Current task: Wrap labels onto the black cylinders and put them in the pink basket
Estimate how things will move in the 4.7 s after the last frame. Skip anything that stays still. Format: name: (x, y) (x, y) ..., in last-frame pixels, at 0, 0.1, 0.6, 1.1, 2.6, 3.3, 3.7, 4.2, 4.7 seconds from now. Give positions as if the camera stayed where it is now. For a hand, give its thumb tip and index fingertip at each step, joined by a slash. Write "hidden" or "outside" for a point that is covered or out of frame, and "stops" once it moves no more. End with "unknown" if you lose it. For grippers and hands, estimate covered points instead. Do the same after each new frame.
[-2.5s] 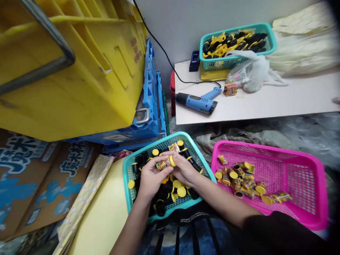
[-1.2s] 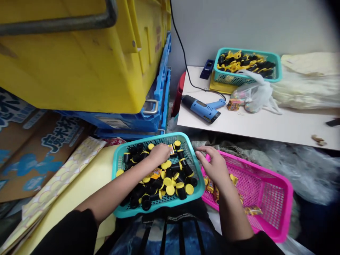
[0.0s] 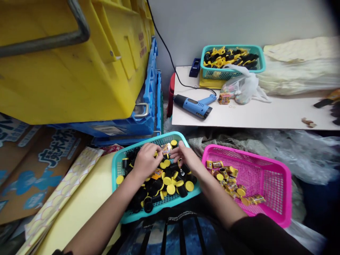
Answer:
black cylinder with yellow cap: hidden hidden hidden hidden (158, 162) (174, 160) hidden hidden hidden
orange printed label sleeve: (166, 149) (165, 149) (160, 154) (152, 154) (154, 163) (170, 160) hidden hidden hidden
orange printed label sleeve: hidden hidden hidden hidden hidden hidden (166, 149) (164, 152) (147, 169)
left hand: (161, 152)/(162, 154) (165, 159)/(166, 162) (160, 153)/(155, 145) (151, 154)/(151, 152) (164, 166)/(161, 157) (158, 159)/(159, 152) (157, 166)/(158, 166) (154, 178)/(159, 171) (145, 161)/(144, 154)
right hand: (177, 142)/(172, 155) (170, 145)/(169, 156) (161, 152)/(165, 158) (178, 169)/(171, 163) (165, 156)/(156, 153) (179, 166)/(178, 154) (178, 155)/(177, 153) (168, 155)/(168, 155) (154, 165)/(156, 168)

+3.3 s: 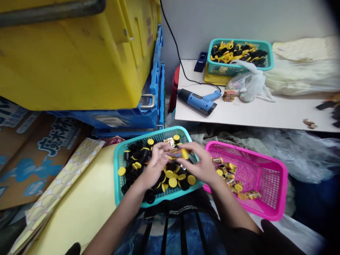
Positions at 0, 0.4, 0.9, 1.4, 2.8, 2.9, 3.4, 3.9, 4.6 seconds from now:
black cylinder with yellow cap: hidden hidden hidden hidden (151, 143) (149, 145) (154, 155) (162, 161) (158, 185)
orange printed label sleeve: hidden (169, 143) (167, 146) (151, 161) (129, 154) (129, 155) (138, 160) (149, 167) (153, 189)
left hand: (164, 152)/(164, 145) (160, 159)/(160, 159) (157, 170)/(161, 165) (150, 154)/(148, 146) (128, 152)/(134, 149) (129, 153)/(135, 150) (138, 156)/(145, 152) (149, 160)/(154, 157) (166, 190)/(163, 178)
right hand: (184, 160)/(184, 148) (181, 149)/(180, 147) (170, 150)/(171, 149) (158, 158)/(160, 161) (150, 142)/(153, 138) (150, 143)/(152, 140) (154, 156)/(155, 147) (162, 160)/(164, 155) (167, 185)/(156, 172)

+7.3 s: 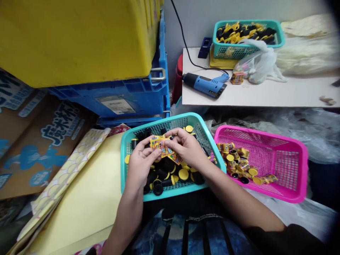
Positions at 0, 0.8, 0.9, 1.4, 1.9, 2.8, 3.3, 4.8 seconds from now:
black cylinder with yellow cap: hidden hidden hidden (186, 158) (182, 153) (168, 160) (135, 149) (138, 148)
orange printed label sleeve: (158, 142) (153, 146) (154, 146) (158, 146) (167, 153) (164, 161) (132, 151) (136, 149)
left hand: (162, 148)/(152, 136) (156, 148)/(152, 150) (159, 148)/(155, 146) (158, 148)/(157, 148) (165, 157)/(166, 150) (177, 167)/(170, 153) (146, 148)/(144, 140) (173, 159)/(162, 137)
right hand: (164, 141)/(165, 137) (163, 137)/(163, 144) (159, 144)/(163, 149) (184, 160)/(183, 153) (187, 152)/(183, 146) (176, 154)/(166, 151) (170, 134)/(173, 138) (171, 155)/(172, 158)

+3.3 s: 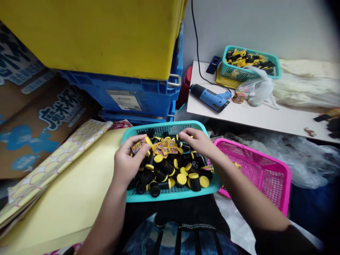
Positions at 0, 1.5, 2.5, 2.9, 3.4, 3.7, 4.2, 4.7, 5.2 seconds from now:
black cylinder with yellow cap: (141, 147) (135, 143) stops
orange printed label sleeve: (139, 148) (133, 144) stops
black cylinder with yellow cap: hidden hidden (180, 156) (183, 158) (169, 162) (169, 162) (143, 151) (140, 146) hidden
orange printed label sleeve: hidden (169, 152) (164, 158) (165, 160) (164, 161) (165, 162) (140, 152) (136, 148) hidden
orange printed label sleeve: hidden hidden hidden hidden hidden hidden hidden (176, 141) (169, 149)
left hand: (153, 147)/(150, 140) (179, 162)/(169, 139) (161, 158)/(164, 155) (163, 158)/(165, 154) (172, 165)/(171, 154) (175, 169)/(171, 156) (152, 153)/(148, 145) (145, 143)/(145, 138) (164, 148)/(162, 151)
right hand: (176, 138)/(177, 143) (177, 158)/(177, 161) (183, 163)/(182, 150) (186, 162)/(180, 152) (175, 171)/(172, 157) (178, 158)/(166, 154) (173, 146)/(174, 145) (171, 145)/(177, 146) (171, 149)/(179, 155)

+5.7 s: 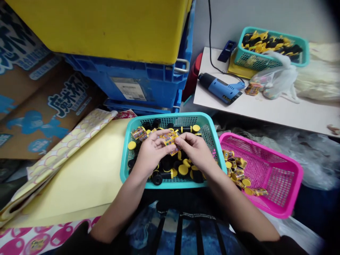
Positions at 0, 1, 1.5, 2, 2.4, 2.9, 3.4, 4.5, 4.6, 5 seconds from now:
black cylinder with yellow cap: hidden (189, 140) (181, 152) (173, 153) (168, 154) (138, 145) hidden hidden hidden hidden
orange printed label sleeve: (169, 139) (163, 147) (171, 153) (169, 153) (163, 155) (135, 146) hidden hidden hidden hidden
black cylinder with yellow cap: hidden hidden hidden hidden hidden hidden hidden (192, 142) (185, 146) (180, 148)
orange printed label sleeve: hidden hidden hidden hidden hidden (168, 138) (169, 138) (168, 151) (167, 150) (170, 150)
left hand: (175, 144)/(168, 131) (160, 146)/(162, 145) (167, 150)/(170, 146) (178, 161)/(174, 150) (169, 158)/(167, 148) (144, 144)/(145, 140) (168, 146)/(163, 137) (164, 149)/(167, 145) (164, 148)/(168, 145) (169, 149)/(171, 143)
right hand: (173, 139)/(176, 146) (190, 147)/(184, 132) (182, 161)/(180, 148) (182, 151)/(172, 146) (176, 149)/(171, 144) (170, 144)/(168, 139) (183, 149)/(174, 139) (198, 146)/(193, 137) (193, 149)/(189, 140) (183, 154)/(182, 144)

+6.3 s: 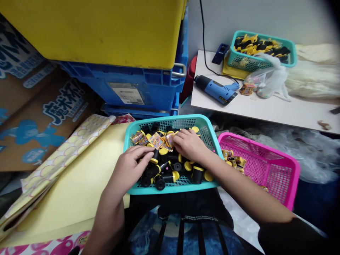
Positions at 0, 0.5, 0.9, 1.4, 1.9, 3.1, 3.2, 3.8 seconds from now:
black cylinder with yellow cap: hidden hidden hidden hidden (181, 158) (181, 151) (177, 154) (177, 163)
orange printed label sleeve: hidden (159, 140) (155, 146) (164, 145) (158, 147) (172, 152) (172, 155) (173, 163)
left hand: (153, 153)/(155, 151) (155, 145)/(155, 147) (154, 143)/(147, 135) (161, 144)/(152, 135) (158, 143)/(156, 144) (181, 156)/(178, 145) (183, 159)/(179, 148) (184, 168)/(181, 156)
right hand: (174, 143)/(175, 143) (162, 133)/(163, 131) (157, 139)/(159, 141) (169, 143)/(174, 151) (176, 165)/(177, 158) (187, 157)/(184, 144) (189, 159)/(183, 148) (185, 160)/(176, 153)

